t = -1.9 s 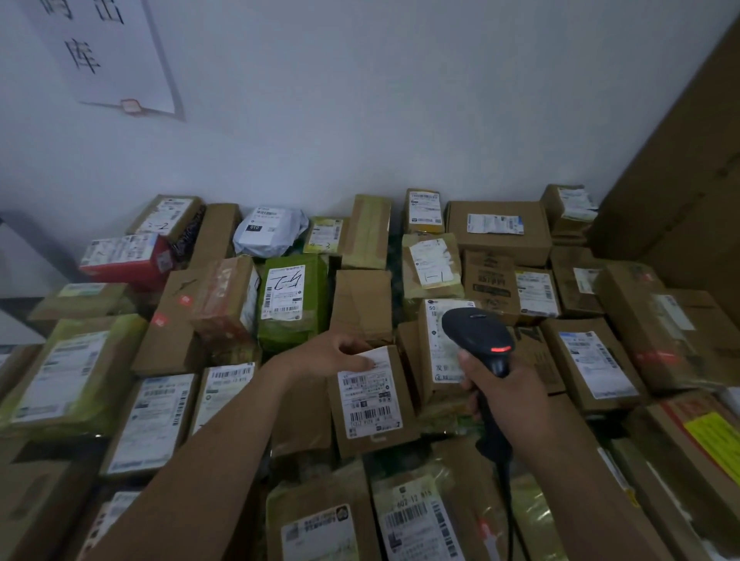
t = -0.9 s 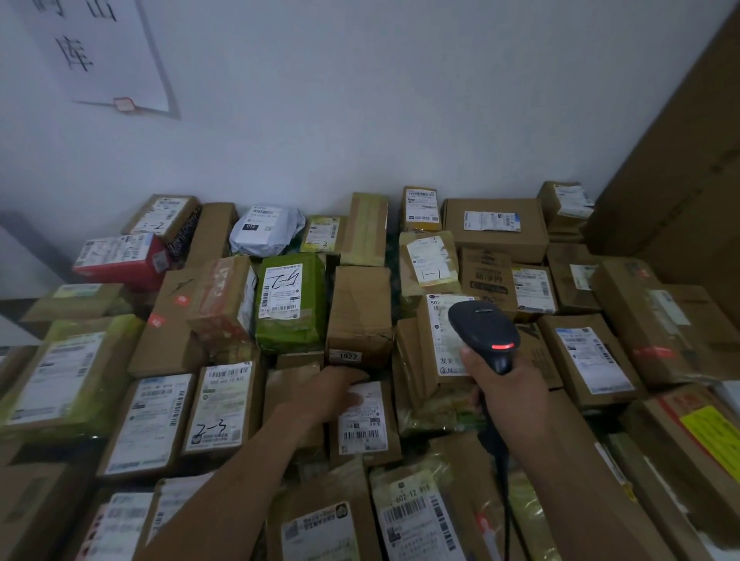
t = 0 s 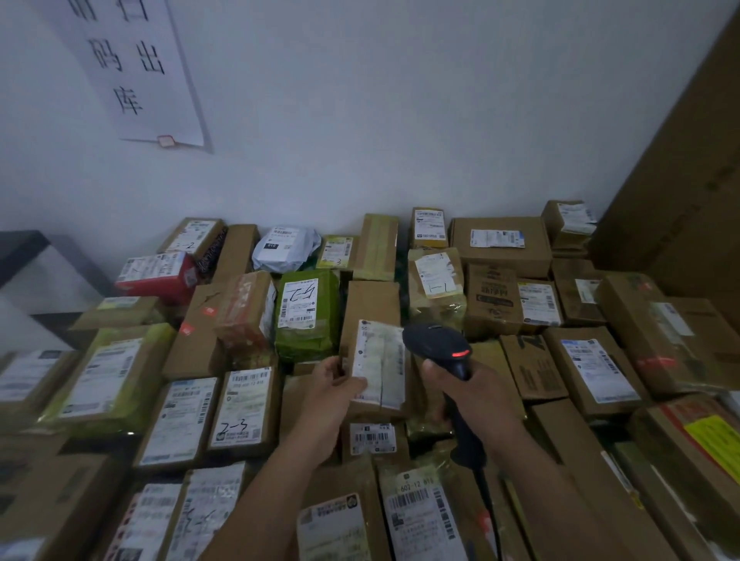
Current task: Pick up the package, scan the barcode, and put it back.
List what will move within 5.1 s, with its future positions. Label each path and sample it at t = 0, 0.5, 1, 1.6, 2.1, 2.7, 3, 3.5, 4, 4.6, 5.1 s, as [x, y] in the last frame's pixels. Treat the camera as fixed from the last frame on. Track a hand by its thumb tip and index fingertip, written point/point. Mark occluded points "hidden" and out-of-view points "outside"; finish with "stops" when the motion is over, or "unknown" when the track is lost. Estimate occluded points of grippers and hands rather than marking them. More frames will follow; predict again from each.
black barcode scanner: [449, 368] [444, 327] [424, 319] [438, 324] [441, 321] [478, 311] [497, 323] [457, 349] [461, 352] [407, 383] [406, 384]
box with large split white label: [379, 367] [374, 412] stops
creased brown box with 1927 sticker: [371, 305] [371, 305] [371, 305] [377, 305] [378, 303] [402, 277] [417, 309] [373, 353] [382, 341] [308, 369] [305, 366]
left hand: [364, 380]/[346, 360] [364, 426]/[355, 388] [364, 333]/[347, 329] [374, 338]/[360, 329] [367, 330]/[343, 320] [366, 312]/[366, 302] [387, 339]/[378, 298] [386, 419]/[355, 339] [380, 389]/[350, 332] [282, 378]/[270, 350] [276, 375]/[266, 354]
right hand: [425, 363]/[432, 375] [422, 321]/[431, 339] [408, 312]/[412, 330] [422, 308]/[419, 330] [425, 305]/[422, 330] [473, 293]/[450, 302] [501, 307]/[463, 311] [447, 345]/[423, 340] [453, 340]/[424, 335] [379, 388]/[387, 385] [379, 383]/[393, 400]

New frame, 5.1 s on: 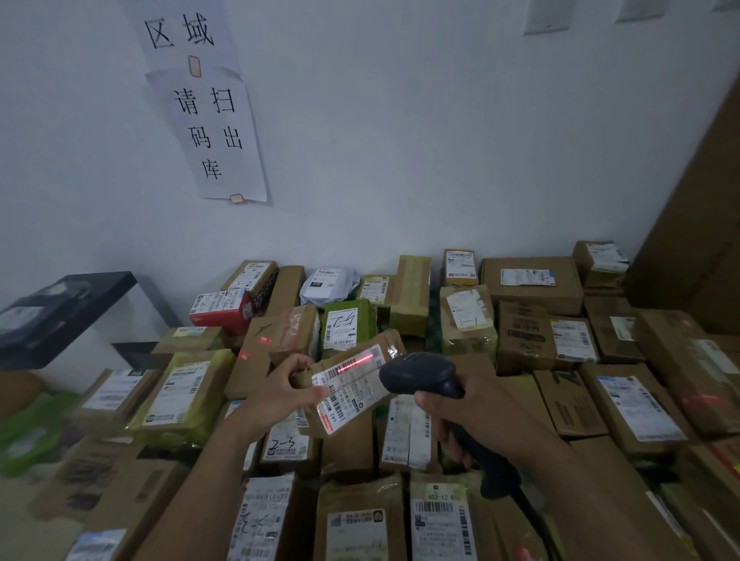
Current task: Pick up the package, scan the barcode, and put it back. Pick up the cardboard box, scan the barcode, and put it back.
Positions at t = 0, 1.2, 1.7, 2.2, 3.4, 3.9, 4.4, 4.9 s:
black barcode scanner: [439, 396] [532, 331] [482, 322] [481, 321] [468, 329] [434, 369] [433, 374] [443, 347]
creased brown box with 1927 sticker: [351, 383] [485, 341] [476, 330] stops
small brown box with black printed logo: hidden [411, 355] [411, 355] [407, 354] [413, 306] [340, 351] [336, 356] [357, 348]
left hand: [325, 392]/[317, 374] [492, 382]/[455, 335] [420, 369]/[405, 350] [430, 375]/[401, 352] [430, 358]/[405, 335] [321, 364]/[301, 365] [316, 366]/[300, 371] [335, 356]/[320, 352]
right hand: [416, 394]/[428, 409] [512, 318]/[512, 349] [460, 316]/[467, 324] [463, 313]/[470, 324] [449, 320]/[451, 323] [412, 372]/[425, 380] [412, 378]/[424, 386] [421, 351]/[421, 352]

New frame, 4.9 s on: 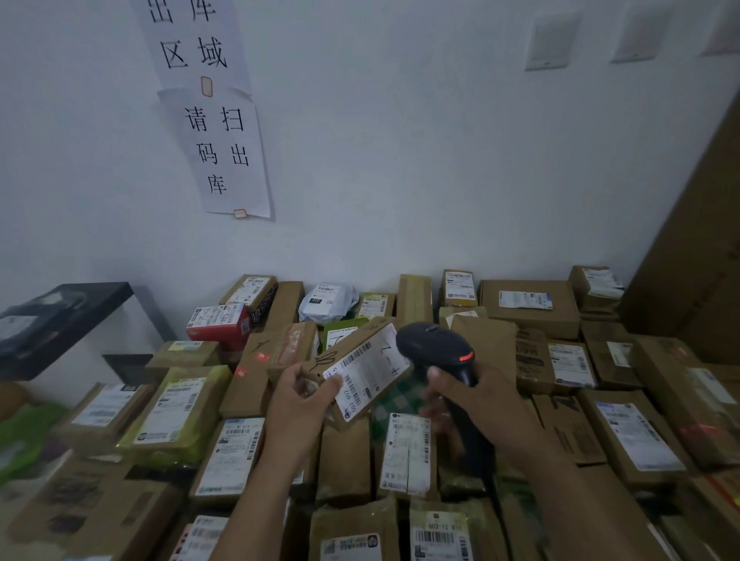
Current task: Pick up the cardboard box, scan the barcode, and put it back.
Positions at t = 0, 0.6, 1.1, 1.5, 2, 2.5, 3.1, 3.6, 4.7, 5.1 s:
black barcode scanner: [449, 372] [461, 364] [508, 332] [512, 345] [510, 342] [527, 350] [456, 332] [459, 344] [466, 332] [467, 330]
creased brown box with 1927 sticker: [486, 353] [486, 353] [486, 353] [486, 353] [486, 353] [475, 355] [410, 332] [399, 331] [410, 376] [410, 376]
small brown box with black printed logo: [361, 370] [412, 362] [389, 344] [416, 366] [414, 382] [403, 381] [403, 381] [403, 381] hidden hidden
left hand: [338, 377]/[322, 372] [407, 361]/[402, 339] [398, 373]/[375, 350] [425, 391]/[399, 356] [411, 403]/[402, 396] [461, 340]/[458, 343] [403, 344]/[384, 325] [381, 337]/[364, 323] [429, 330]/[408, 309] [434, 332]/[400, 309]
right hand: [427, 376]/[425, 376] [448, 357]/[437, 356] [493, 320]/[487, 340] [494, 332]/[494, 349] [496, 327]/[492, 350] [515, 326]/[516, 349] [439, 318]/[439, 334] [445, 330]/[444, 342] [458, 315]/[451, 333] [457, 315]/[454, 332]

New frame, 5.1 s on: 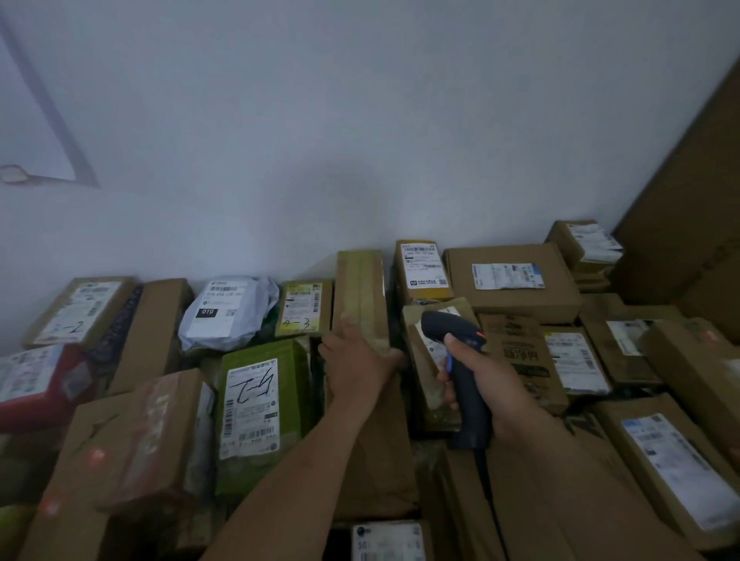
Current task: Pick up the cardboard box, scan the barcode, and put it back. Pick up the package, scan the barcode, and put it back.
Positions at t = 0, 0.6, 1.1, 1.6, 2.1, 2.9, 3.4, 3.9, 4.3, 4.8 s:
black barcode scanner: [460, 361] [550, 381] outside hidden hidden hidden outside outside [552, 307] [452, 310]
long yellow-taped box marked 4-2: [361, 301] hidden hidden hidden hidden outside outside [540, 382] [481, 336] [453, 328]
left hand: [400, 350]/[344, 316] [332, 408]/[305, 354] outside/[432, 516] outside/[297, 550] outside outside outside/[326, 560] [542, 405]/[428, 371] [467, 339]/[437, 337] [386, 334]/[360, 321]
right hand: [442, 337]/[438, 364] [542, 359]/[473, 367] outside/[611, 532] unknown

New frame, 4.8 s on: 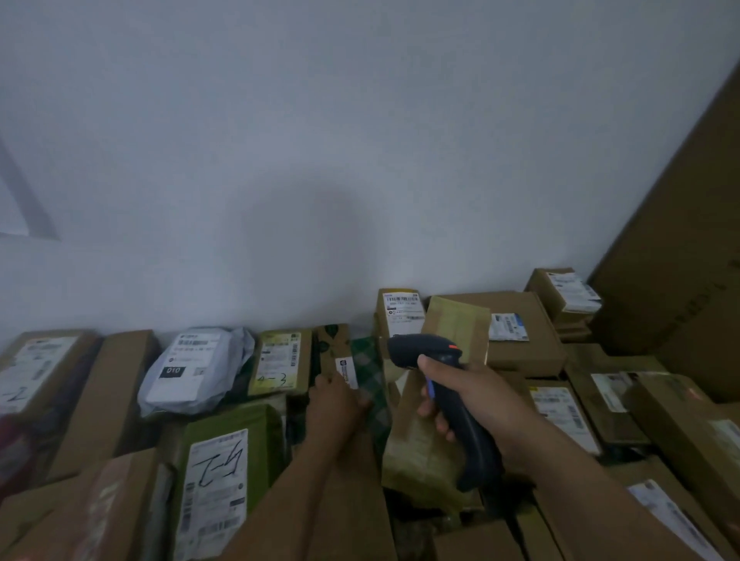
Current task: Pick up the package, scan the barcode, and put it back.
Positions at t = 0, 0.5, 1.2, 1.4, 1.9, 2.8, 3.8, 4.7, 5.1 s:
black barcode scanner: [439, 384] [445, 382] [562, 516] outside hidden outside [473, 401] [442, 415] [444, 425]
long yellow-taped box marked 4-2: [434, 401] [434, 401] [434, 401] [434, 401] [434, 401] [434, 401] [434, 401] [350, 351] [345, 359]
narrow box with green leaf print: [336, 361] [333, 361] [337, 377] [304, 408] [198, 533] [246, 438] [344, 373] hidden hidden
left hand: [368, 394]/[341, 378] [360, 396]/[310, 370] [306, 414]/[270, 358] [241, 519]/[201, 397] outside [259, 504]/[228, 500] [332, 395]/[329, 403] [349, 389]/[320, 356] [348, 394]/[318, 369]
right hand: [415, 357]/[417, 393] [425, 355]/[426, 393] [503, 494]/outside outside unknown

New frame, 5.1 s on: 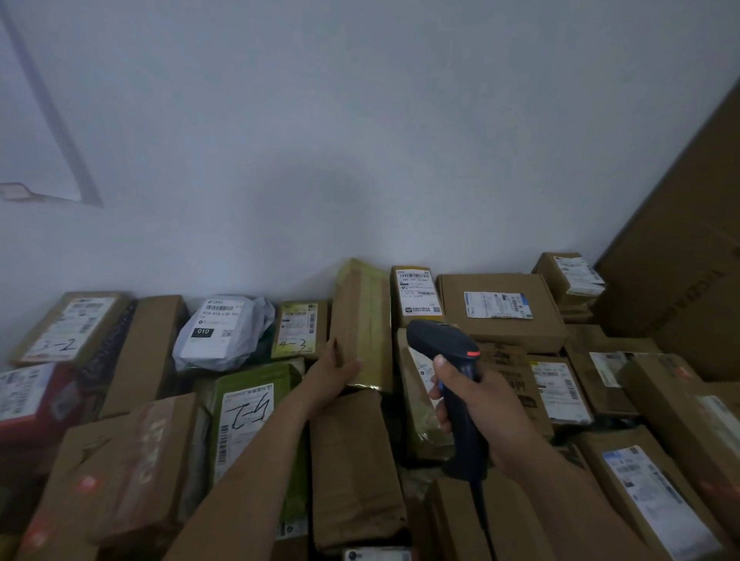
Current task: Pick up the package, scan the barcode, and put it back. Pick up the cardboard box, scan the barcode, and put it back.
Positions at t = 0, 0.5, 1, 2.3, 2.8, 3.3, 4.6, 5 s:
black barcode scanner: [453, 376] [441, 392] [423, 357] [477, 368] outside outside [445, 433] [380, 338]
small yellow-taped box marked 4-3: [301, 330] [301, 330] [301, 330] [382, 315] [453, 415] [290, 487] [320, 386] [305, 329]
left hand: [363, 357]/[335, 335] [352, 372]/[340, 372] [326, 340]/[306, 326] [415, 384]/[301, 295] [437, 514]/[367, 419] outside/[156, 446] [295, 423]/[262, 380] [356, 392]/[247, 316]
right hand: [435, 362]/[429, 390] [417, 379]/[420, 407] [400, 341]/[406, 369] [475, 351]/[432, 354] outside/[554, 499] outside [413, 422]/[393, 419] [360, 329]/[355, 327]

